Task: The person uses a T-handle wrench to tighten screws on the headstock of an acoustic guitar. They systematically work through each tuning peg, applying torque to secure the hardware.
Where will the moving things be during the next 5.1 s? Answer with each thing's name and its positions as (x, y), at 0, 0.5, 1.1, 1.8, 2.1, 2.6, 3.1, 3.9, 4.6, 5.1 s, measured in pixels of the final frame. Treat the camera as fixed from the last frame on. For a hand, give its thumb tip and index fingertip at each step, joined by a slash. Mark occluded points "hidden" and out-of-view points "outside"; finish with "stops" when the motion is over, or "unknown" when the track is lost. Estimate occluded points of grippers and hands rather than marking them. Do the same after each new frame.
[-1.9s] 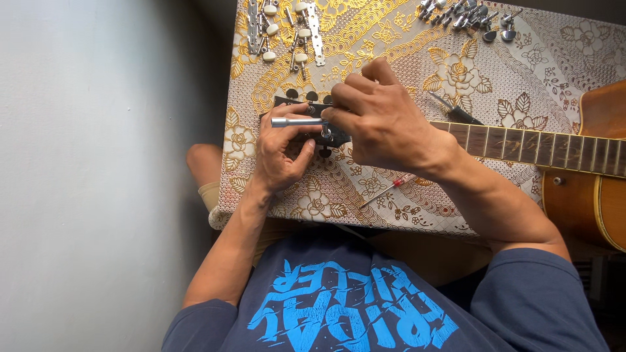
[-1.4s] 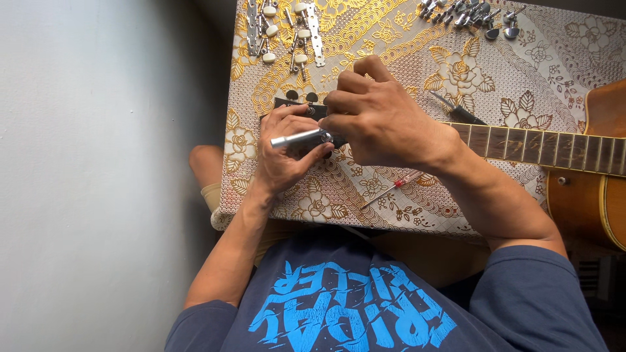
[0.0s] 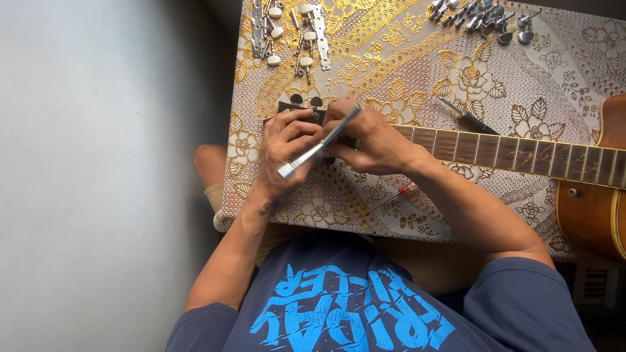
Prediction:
right hand: (321, 151)/(329, 147) (321, 149)/(332, 145) (321, 140)/(328, 139) (321, 148)/(329, 140) (320, 146)/(323, 142) (321, 148)/(325, 142) (319, 147)/(324, 145) (321, 151)/(325, 125) (327, 133)/(324, 142) (320, 140)/(319, 143)

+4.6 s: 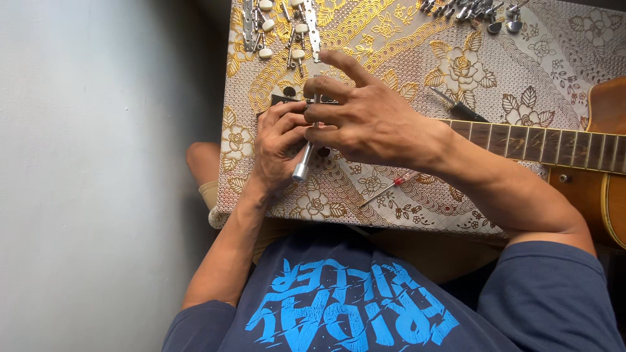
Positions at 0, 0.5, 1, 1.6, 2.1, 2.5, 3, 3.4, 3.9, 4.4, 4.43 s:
right hand: (322, 122)/(319, 131) (315, 129)/(315, 132) (318, 131)/(307, 132) (315, 127)/(315, 133) (328, 115)/(307, 130) (330, 116)/(314, 129) (337, 121)/(318, 130) (326, 125)/(313, 130) (335, 134)/(312, 130) (325, 127)/(316, 127) (325, 126)/(316, 126)

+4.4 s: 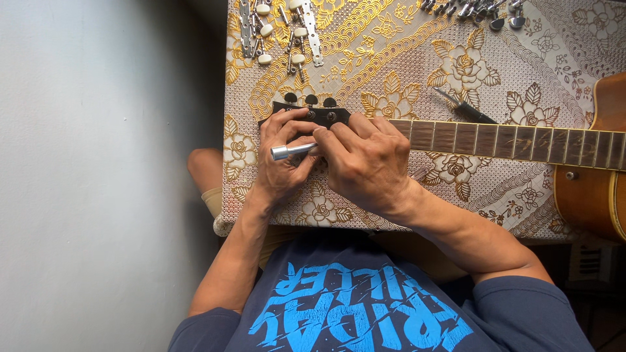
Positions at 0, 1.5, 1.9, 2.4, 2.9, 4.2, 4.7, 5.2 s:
left hand: (324, 147)/(324, 143) (329, 152)/(323, 139) (324, 149)/(316, 135) (323, 151)/(320, 134) (323, 145)/(321, 131) (319, 143)/(316, 142) (309, 142)/(315, 142) (311, 141)/(320, 140)
right hand: (329, 137)/(319, 137) (344, 111)/(336, 129) (322, 132)/(315, 143) (324, 150)/(304, 144) (323, 136)/(305, 142) (325, 132)/(315, 139) stops

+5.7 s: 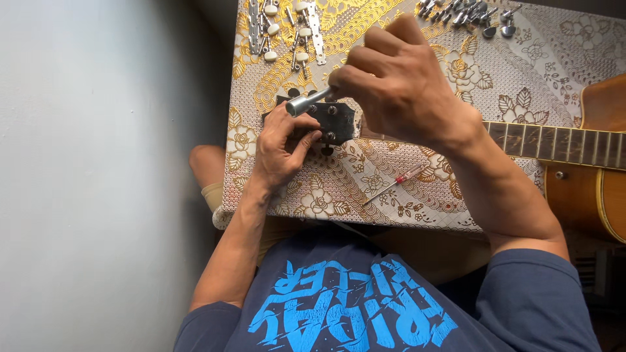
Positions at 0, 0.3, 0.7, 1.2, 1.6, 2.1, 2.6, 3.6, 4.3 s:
silver three-way socket wrench: (331, 92) (320, 101) (320, 101) (320, 103) (328, 90) (311, 102) (330, 97) (326, 98) (336, 94)
left hand: (318, 133)/(315, 124) (319, 132)/(315, 127) (318, 131)/(314, 125) (315, 114)/(308, 100) (338, 111)/(326, 101) (334, 118)/(326, 101) (335, 112)/(331, 105) (332, 111)/(327, 105) (329, 116)/(322, 104)
right hand: (325, 76)/(342, 87) (323, 89)/(331, 96) (317, 96)/(330, 98) (320, 101)/(330, 100) (346, 117)/(324, 72) (326, 113)/(321, 103) (335, 97)/(339, 103) (324, 109)/(330, 103) (324, 117)/(328, 110)

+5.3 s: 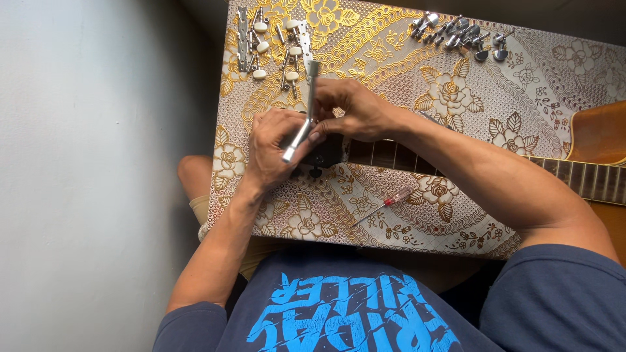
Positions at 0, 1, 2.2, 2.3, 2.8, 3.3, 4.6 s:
right hand: (311, 131)/(312, 126) (311, 136)/(319, 137) (312, 137)/(317, 135) (314, 135)/(322, 129) (311, 141)/(316, 129) stops

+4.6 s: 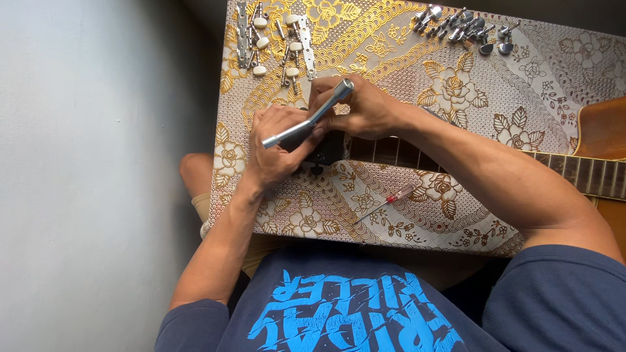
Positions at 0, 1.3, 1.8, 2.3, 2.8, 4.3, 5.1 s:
silver three-way socket wrench: (312, 121) (314, 117) (313, 118) (310, 117) (310, 120) (305, 111) (314, 120)
left hand: (322, 134)/(316, 125) (321, 134)/(315, 125) (320, 131)/(315, 127) (317, 130)/(315, 127) (318, 133)/(317, 130) (312, 137)/(313, 118) (304, 136)/(304, 133)
right hand: (312, 128)/(315, 125) (312, 130)/(322, 123) (313, 130)/(323, 121) (309, 131)/(319, 126) (309, 130)/(318, 124) (299, 119)/(329, 120) (316, 126)/(315, 131)

